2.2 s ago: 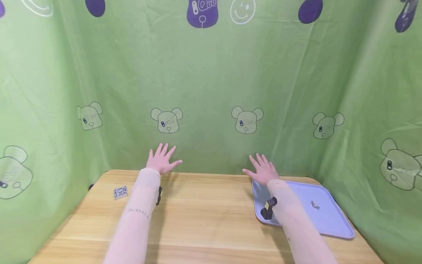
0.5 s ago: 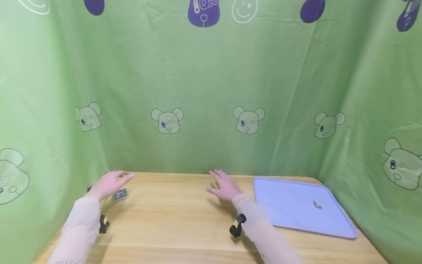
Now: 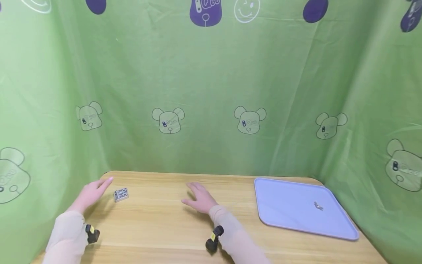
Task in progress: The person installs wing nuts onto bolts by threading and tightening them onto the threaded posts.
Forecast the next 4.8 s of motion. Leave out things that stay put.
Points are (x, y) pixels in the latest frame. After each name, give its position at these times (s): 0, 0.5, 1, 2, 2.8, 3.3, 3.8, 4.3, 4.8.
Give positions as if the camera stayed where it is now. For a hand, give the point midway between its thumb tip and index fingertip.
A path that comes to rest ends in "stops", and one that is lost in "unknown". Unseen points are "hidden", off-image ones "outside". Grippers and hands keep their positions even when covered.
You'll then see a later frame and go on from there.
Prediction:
square metal plate with holes: (121, 194) (121, 194) (123, 196) (140, 203) (153, 207) (160, 207) (167, 207) (178, 207) (197, 210)
left hand: (122, 178) (124, 188) (129, 191) (145, 203) (161, 203) (167, 204) (175, 203) (186, 202) (204, 209)
right hand: (196, 190) (176, 198) (164, 202) (157, 206) (169, 207) (175, 207) (182, 208) (193, 208) (211, 210)

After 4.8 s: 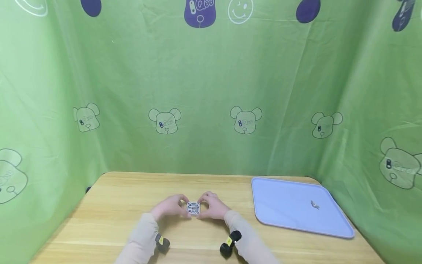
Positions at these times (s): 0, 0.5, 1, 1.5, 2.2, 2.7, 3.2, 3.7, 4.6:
square metal plate with holes: (193, 209) (208, 214) (215, 216) stops
small metal wing nut: (315, 205) (315, 205) (315, 205) (315, 205) (315, 205) (315, 205) (315, 204) (314, 200) (271, 175)
left hand: (200, 209) (214, 215) (221, 216) stops
right hand: (207, 209) (222, 214) (230, 214) (264, 190) (323, 186) (325, 199) (323, 203) (322, 198) (280, 175)

